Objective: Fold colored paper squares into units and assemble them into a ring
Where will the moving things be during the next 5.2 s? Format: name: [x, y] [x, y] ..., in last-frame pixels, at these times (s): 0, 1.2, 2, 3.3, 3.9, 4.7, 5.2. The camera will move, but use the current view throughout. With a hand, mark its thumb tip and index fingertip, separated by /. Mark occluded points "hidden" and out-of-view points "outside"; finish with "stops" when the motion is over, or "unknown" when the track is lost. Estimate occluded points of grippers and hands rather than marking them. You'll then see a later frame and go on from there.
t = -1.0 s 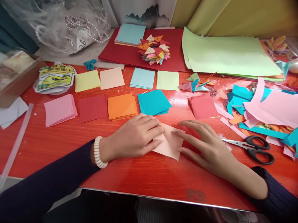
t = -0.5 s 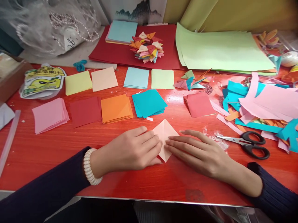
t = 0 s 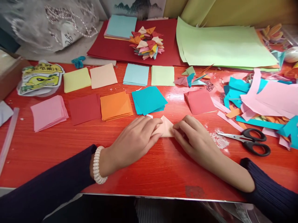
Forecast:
peach paper square: [164, 128] [160, 123] [161, 122] [162, 123] [159, 130] [163, 136] [160, 130]
left hand: [161, 134]/[162, 124] [158, 131]/[161, 123] [159, 131]/[162, 119] [144, 141]/[154, 133] [149, 135]/[153, 128] [152, 143]/[161, 134] [155, 147]/[164, 141]
right hand: [174, 129]/[176, 134] [173, 145]/[163, 135] [172, 144]/[162, 129] [190, 138]/[176, 128] [179, 142]/[173, 133] [180, 148]/[167, 148] [170, 138]/[165, 133]

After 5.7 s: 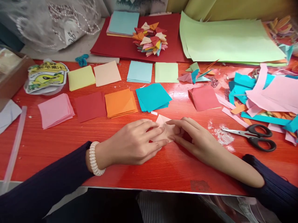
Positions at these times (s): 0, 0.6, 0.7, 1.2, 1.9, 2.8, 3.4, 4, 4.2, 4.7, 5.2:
peach paper square: [165, 129] [169, 131] [170, 133] [168, 131] [170, 133] [166, 129] [166, 130] [170, 136] [171, 138] [168, 136] [168, 136]
left hand: [159, 148]/[168, 140] [158, 149]/[165, 144] [159, 149]/[161, 145] [158, 143]/[165, 141] [154, 143]/[165, 141] [155, 148]/[167, 145] [157, 149]/[167, 145] [150, 140]/[161, 142] [155, 143]/[163, 143] [158, 150]/[161, 148] [158, 152]/[169, 149]
right hand: [174, 135]/[167, 125] [187, 136]/[176, 126] [191, 137]/[177, 132] [187, 148]/[175, 143] [185, 144]/[178, 145] [171, 136]/[171, 137] [184, 148]/[174, 143] [187, 142]/[176, 137] [186, 143]/[176, 143] [175, 141]/[173, 141] [175, 141]/[177, 137]

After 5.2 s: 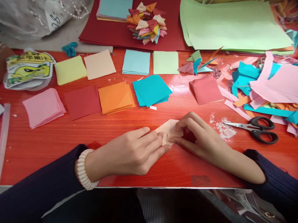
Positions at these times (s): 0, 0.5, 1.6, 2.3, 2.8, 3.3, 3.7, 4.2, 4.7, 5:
peach paper square: [168, 132] [169, 136] [169, 139] [164, 136] [163, 134] [166, 134] stops
left hand: [159, 149]/[170, 145] [148, 143]/[158, 144] [159, 139]/[167, 133] [154, 147]/[163, 145] [155, 149]/[167, 144] [155, 148]/[169, 143] [153, 145]/[169, 143] [155, 146]/[169, 143] [160, 149]/[168, 140] [155, 147]/[163, 140]
right hand: [176, 136]/[178, 133] [189, 137]/[177, 129] [184, 147]/[178, 149] [172, 139]/[169, 141] [175, 137]/[173, 140] [180, 139]/[179, 142] [184, 141]/[180, 140] [185, 143]/[183, 139] [185, 141]/[178, 135] [183, 142]/[178, 136]

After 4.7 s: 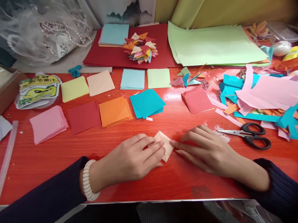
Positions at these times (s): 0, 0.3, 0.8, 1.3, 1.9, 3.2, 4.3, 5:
peach paper square: [164, 146] [163, 146] [160, 139] [159, 137] [160, 138] [157, 139] [148, 142] [174, 133]
left hand: [158, 160]/[165, 150] [152, 158]/[160, 151] [154, 147]/[156, 145] [156, 138]/[151, 143] [154, 136]/[150, 137] [145, 154]/[152, 148] [137, 150]/[137, 148] [173, 136]/[174, 135]
right hand: [181, 151]/[175, 145] [179, 152]/[174, 146] [173, 144]/[167, 144] [164, 135]/[165, 132] [167, 145]/[165, 139] [180, 154]/[166, 146] [174, 165]/[161, 155] [181, 135]/[179, 132]

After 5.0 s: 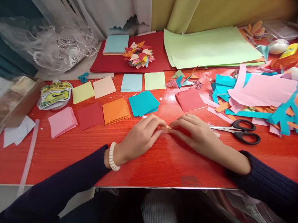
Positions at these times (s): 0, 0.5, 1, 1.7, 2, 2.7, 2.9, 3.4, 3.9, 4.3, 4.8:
peach paper square: [166, 129] [165, 130] [164, 131] [165, 130] [167, 131] [162, 140] [166, 132] [167, 134] [166, 135] [169, 132] [167, 130]
left hand: [164, 130]/[165, 130] [163, 134]/[168, 131] [160, 137]/[165, 133] [160, 145]/[169, 135] [157, 147]/[167, 134] [166, 134]/[159, 135] [166, 129]/[165, 129] [173, 127]/[169, 133] [171, 130]/[170, 126] [173, 141]/[180, 127] [168, 129]/[169, 127]
right hand: [172, 130]/[171, 128] [173, 132]/[168, 129] [176, 136]/[168, 134] [174, 139]/[169, 132] [179, 136]/[174, 130] [171, 134]/[170, 125] [168, 136]/[170, 128] [167, 139]/[171, 147] [169, 141]/[173, 152] [173, 138]/[175, 150] [172, 133]/[167, 129]

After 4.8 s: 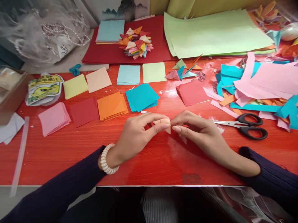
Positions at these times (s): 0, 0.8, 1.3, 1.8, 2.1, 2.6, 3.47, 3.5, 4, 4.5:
peach paper square: [167, 126] [168, 130] [169, 133] [167, 136] [167, 141] [167, 137] [169, 127] [169, 127] [169, 142] [192, 96]
left hand: [169, 125]/[170, 123] [171, 125]/[169, 127] [173, 129]/[172, 133] [175, 137]/[168, 140] [174, 136]/[164, 142] [173, 128]/[166, 136] [169, 123]/[161, 133] [170, 125]/[163, 133] [174, 138]/[166, 147] [187, 75]/[182, 89]
right hand: [173, 129]/[168, 124] [169, 133]/[166, 138] [169, 138]/[173, 146] [168, 143]/[175, 151] [168, 144]/[176, 152] [169, 140]/[171, 148] [170, 136]/[177, 144] [170, 136]/[177, 144] [170, 148]/[177, 153] [198, 117]/[207, 125]

